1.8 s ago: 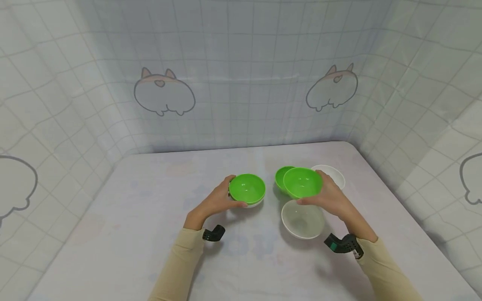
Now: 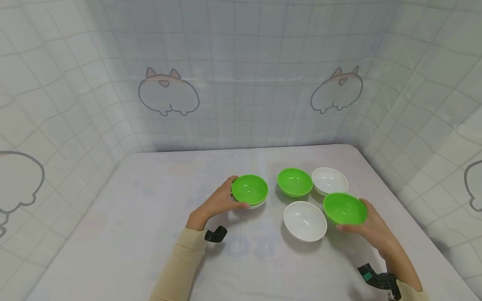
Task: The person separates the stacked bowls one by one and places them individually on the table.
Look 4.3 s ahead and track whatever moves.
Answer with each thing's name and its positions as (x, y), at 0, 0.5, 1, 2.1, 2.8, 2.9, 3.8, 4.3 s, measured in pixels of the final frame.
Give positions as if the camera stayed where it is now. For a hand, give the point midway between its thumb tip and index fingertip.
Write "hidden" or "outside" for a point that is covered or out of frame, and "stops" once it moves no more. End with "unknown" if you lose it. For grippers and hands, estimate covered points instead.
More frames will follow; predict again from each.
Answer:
right hand: (345, 213) (345, 218) (345, 219) (348, 220) (330, 194) (321, 192) (257, 189) (249, 190)

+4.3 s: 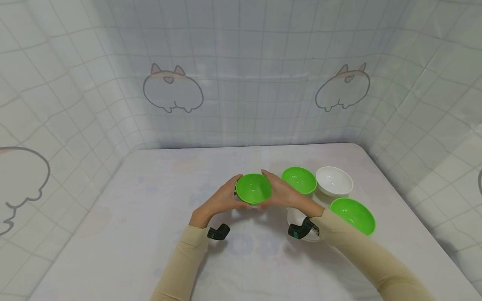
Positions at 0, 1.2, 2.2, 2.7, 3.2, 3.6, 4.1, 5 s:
green plastic bowl: (254, 189) (253, 187) (252, 188) (255, 186) (267, 180) (277, 179) (289, 182) (326, 181)
right hand: (253, 189) (252, 188) (252, 191) (254, 187) (266, 182) (276, 182) (288, 184) (326, 183)

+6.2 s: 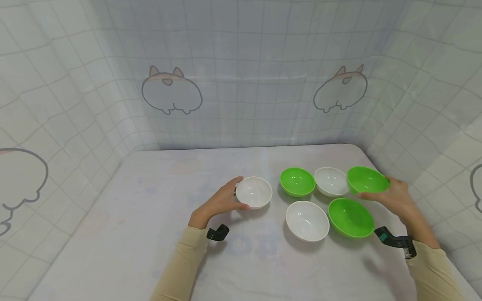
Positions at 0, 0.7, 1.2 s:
green plastic bowl: (368, 181) (372, 190) (372, 193)
right hand: (366, 189) (375, 197) (374, 199)

